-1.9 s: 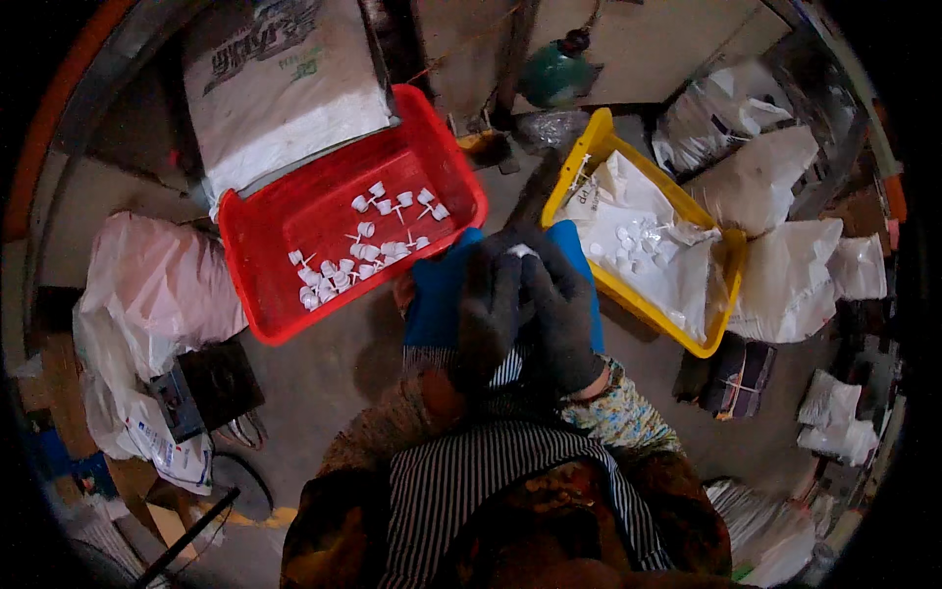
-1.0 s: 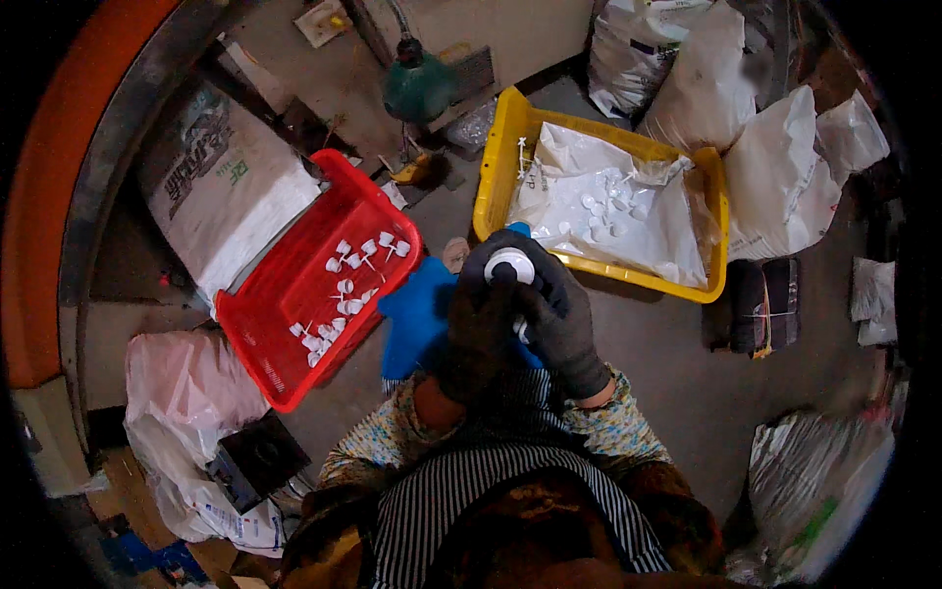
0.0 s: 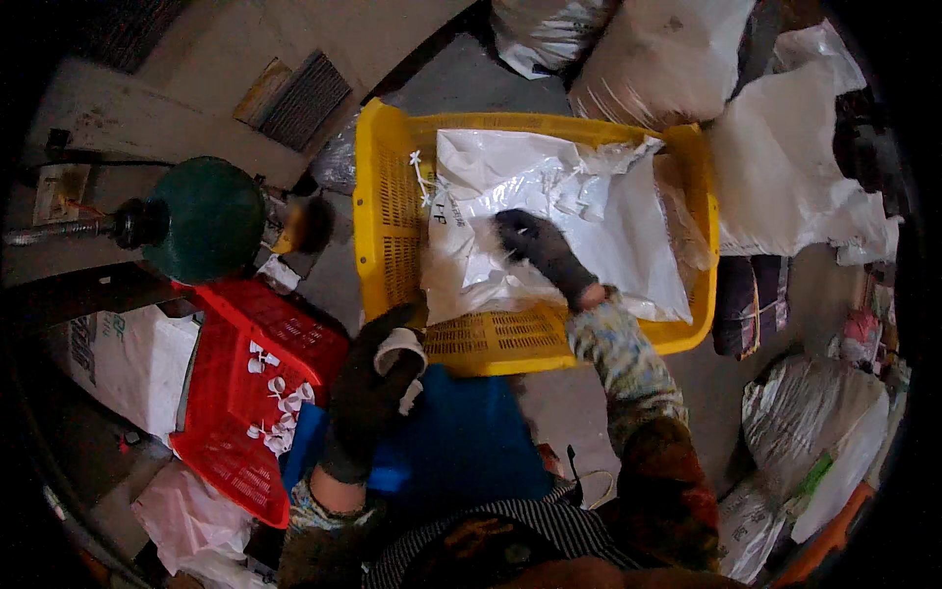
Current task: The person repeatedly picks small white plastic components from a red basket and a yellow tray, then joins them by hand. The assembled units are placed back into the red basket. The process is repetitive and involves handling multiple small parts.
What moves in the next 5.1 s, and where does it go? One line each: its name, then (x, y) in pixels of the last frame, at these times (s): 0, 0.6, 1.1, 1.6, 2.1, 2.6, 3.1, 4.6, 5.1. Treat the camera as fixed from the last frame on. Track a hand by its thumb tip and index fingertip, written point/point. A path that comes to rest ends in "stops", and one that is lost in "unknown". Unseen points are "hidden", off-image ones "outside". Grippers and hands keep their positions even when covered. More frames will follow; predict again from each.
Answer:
white plastic cap pair on a sprue: (403, 368) (411, 372) (502, 400) (505, 430) (494, 437) (482, 424) (477, 422) (569, 255) hidden
round white plastic lid: hidden (529, 230) (527, 363) (522, 397) (500, 410) (483, 393) (479, 382) hidden hidden
left hand: (418, 358)/(402, 312) (403, 351)/(387, 312) (528, 400)/(514, 321) (528, 421)/(531, 361) (492, 425)/(500, 392) (471, 398)/(478, 366) (458, 381)/(451, 360) (344, 394)/(329, 349) (255, 404)/(274, 378)
right hand: (500, 235)/(495, 223) (534, 240)/(528, 228) (550, 364)/(550, 337) (537, 405)/(542, 383) (506, 430)/(497, 372) (501, 422)/(470, 374) (482, 397)/(467, 349) (562, 266)/(555, 240) (515, 227)/(516, 213)

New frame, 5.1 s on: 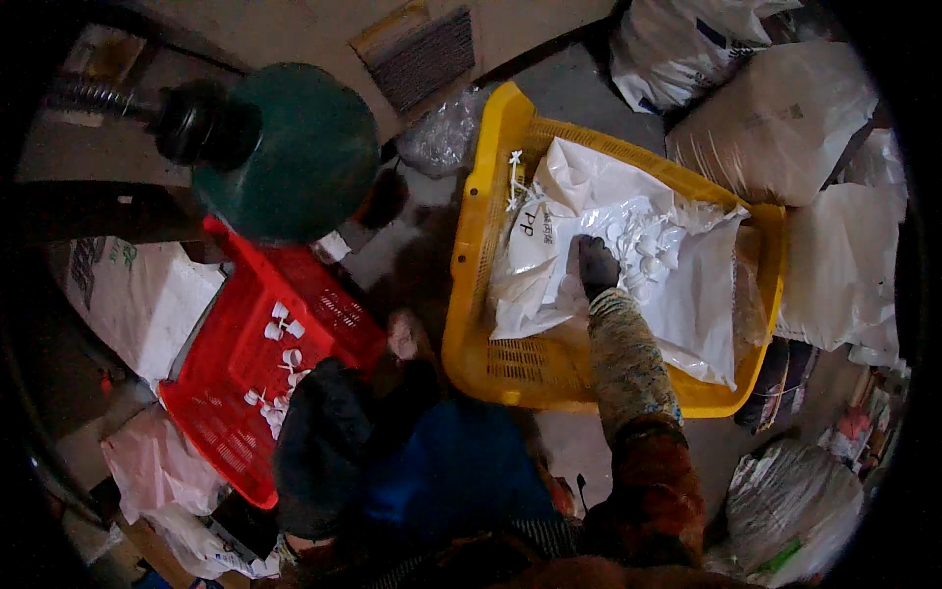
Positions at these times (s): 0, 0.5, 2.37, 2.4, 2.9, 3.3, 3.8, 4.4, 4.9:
round white plastic lid: hidden (562, 351) (368, 429) (367, 428) (363, 435) (359, 438) (278, 483) outside outside
white plastic cap pair on a sprue: hidden hidden hidden hidden (95, 230) (165, 308) (210, 421) (317, 584) outside
left hand: (296, 402)/(324, 374) (423, 410)/(429, 382) (175, 331)/(184, 315) (175, 330)/(185, 314) (159, 317)/(180, 303) (159, 319)/(167, 328) (244, 423)/(248, 395) (346, 559)/(291, 529) outside/(339, 584)
right hand: (582, 254)/(586, 241) (583, 354)/(562, 322) (350, 394)/(347, 389) (349, 393)/(346, 389) (338, 386)/(337, 384) (334, 401)/(334, 398) (272, 485)/(277, 473) outside/(346, 578) outside

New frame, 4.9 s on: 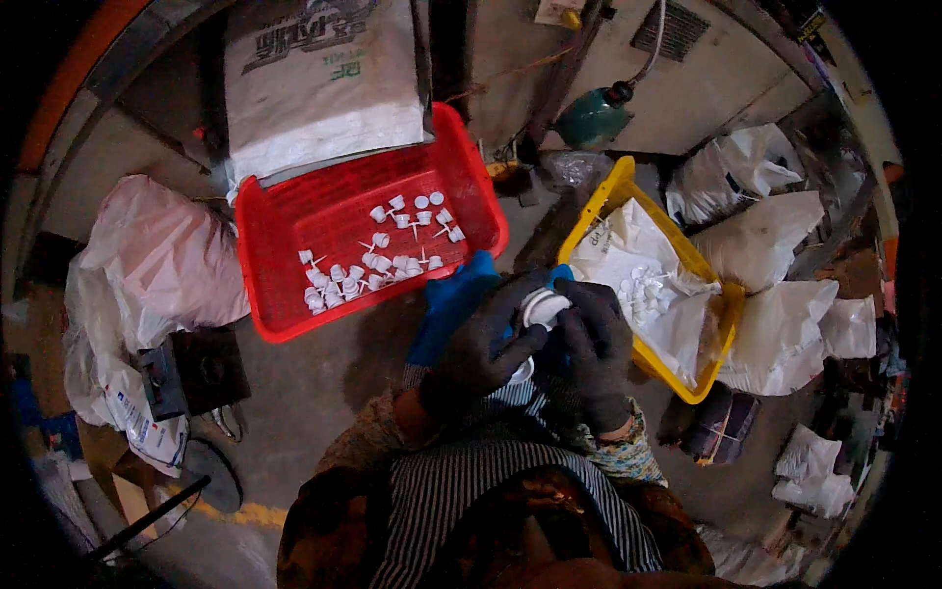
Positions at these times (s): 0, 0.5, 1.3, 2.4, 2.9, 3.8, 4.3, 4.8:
round white plastic lid: (549, 309) (538, 316) (524, 313) (521, 318) (519, 308) (522, 331) (532, 359) (534, 326)
white plastic cap pair on a sprue: (527, 333) (528, 343) (519, 339) (513, 335) (518, 334) (523, 356) (538, 365) (539, 350)
left hand: (540, 336)/(540, 280) (537, 340)/(538, 282) (511, 312)/(511, 284) (507, 317)/(509, 287) (524, 311)/(521, 282) (546, 355)/(541, 313) (550, 374)/(548, 335) (529, 329)/(535, 312)
right hand: (563, 317)/(563, 286) (556, 319)/(556, 301) (543, 337)/(547, 306) (544, 317)/(543, 306) (543, 318)/(546, 306) (546, 331)/(539, 317) (554, 358)/(554, 342) (542, 338)/(555, 313)

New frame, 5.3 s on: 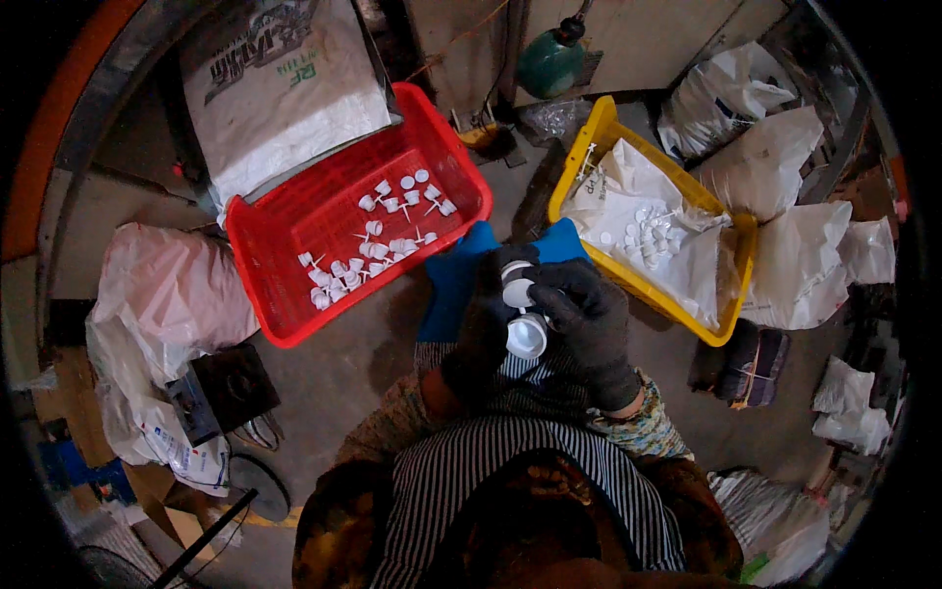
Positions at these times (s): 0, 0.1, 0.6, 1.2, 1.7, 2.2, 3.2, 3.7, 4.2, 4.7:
round white plastic lid: (518, 293) (518, 292) (518, 287) (515, 298) (526, 288) (520, 299) (566, 284) (531, 293) (541, 293) (534, 297)
left hand: (490, 288)/(503, 278) (515, 291)/(522, 261) (521, 287)/(527, 267) (520, 292)/(524, 280) (514, 289)/(518, 259) (524, 293)/(526, 275) (524, 306)/(527, 266) (517, 295)/(515, 258) (519, 298)/(524, 269) (532, 300)/(535, 277)
right hand: (537, 295)/(535, 276) (538, 294)/(536, 278) (539, 275)/(542, 247) (531, 282)/(524, 265) (537, 284)/(530, 257) (529, 297)/(526, 268) (562, 277)/(560, 252) (540, 287)/(539, 269) (552, 272)/(543, 250) (542, 300)/(524, 275)

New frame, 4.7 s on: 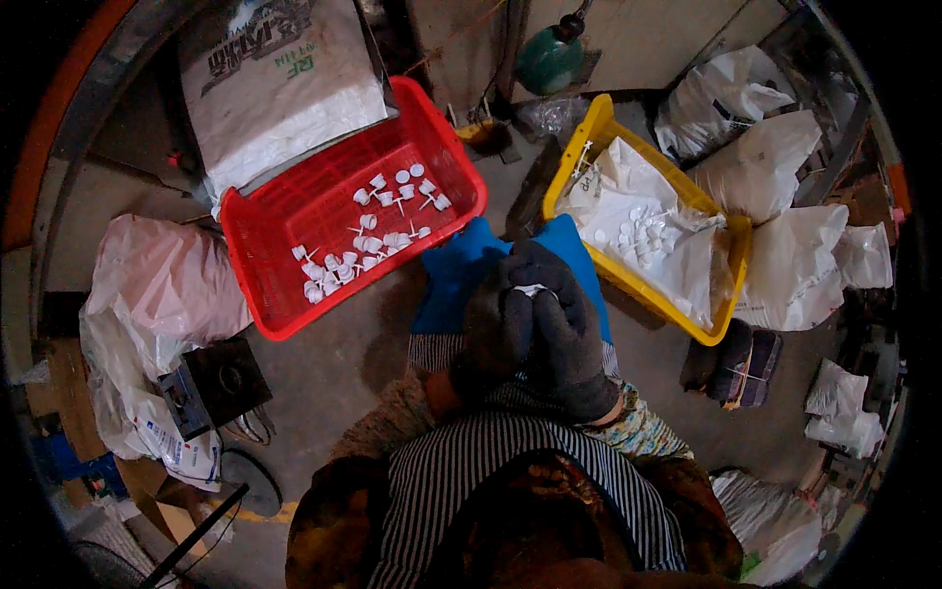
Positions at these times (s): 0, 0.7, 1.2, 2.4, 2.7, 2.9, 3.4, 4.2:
round white plastic lid: (530, 292) (531, 274) (524, 255) (514, 300) (517, 277) (519, 286) (496, 309) (479, 294)
white plastic cap pair on a sprue: (527, 305) (524, 300) (518, 285) hidden hidden hidden hidden (443, 254)
left hand: (527, 294)/(531, 271) (520, 298)/(515, 271) (507, 265)/(506, 245) (527, 320)/(516, 238) (518, 313)/(502, 227) (525, 311)/(513, 247) (488, 320)/(491, 276) (482, 320)/(472, 263)
right hand: (538, 294)/(520, 269) (522, 286)/(514, 243) (516, 253)/(503, 237) (523, 290)/(514, 265) (517, 282)/(506, 260) (519, 277)/(509, 264) (500, 319)/(483, 303) (485, 310)/(479, 268)

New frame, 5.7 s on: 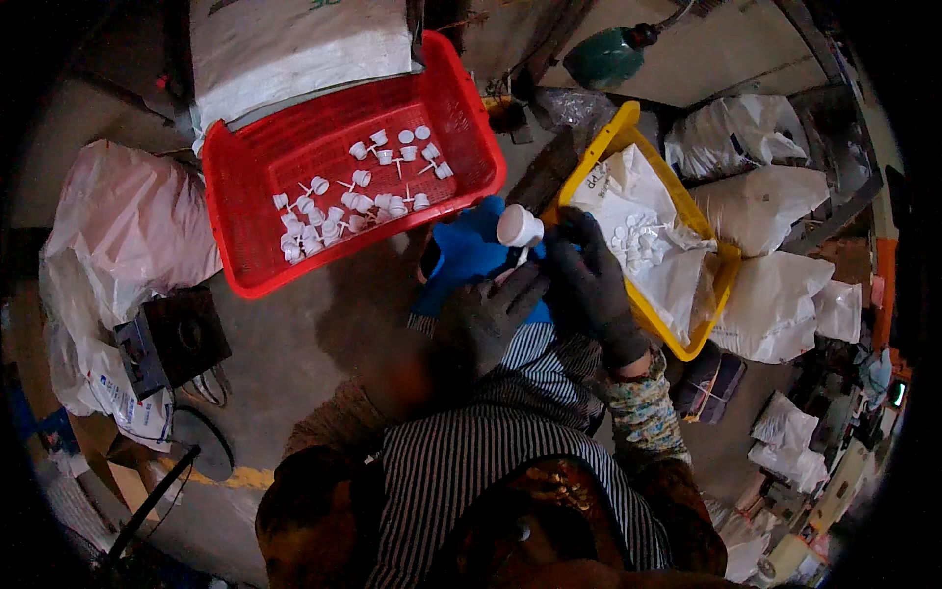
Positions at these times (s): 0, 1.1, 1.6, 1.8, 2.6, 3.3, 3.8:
round white plastic lid: hidden (519, 279) (512, 285) (506, 281) (513, 274) (462, 273) hidden
white plastic cap pair on a sprue: (520, 243) (509, 292) (506, 290) (502, 285) (504, 302) (471, 302) hidden
left hand: (508, 309)/(538, 280) (519, 295)/(514, 243) (512, 302)/(522, 260) (510, 299)/(520, 261) (504, 276)/(510, 249) (455, 282)/(456, 248) (315, 226)/(310, 219)
right hand: (555, 243)/(557, 213) (530, 287)/(524, 255) (524, 300)/(529, 280) (519, 294)/(524, 282) (532, 264)/(527, 260) (542, 304)/(538, 284) (584, 262)/(586, 241)

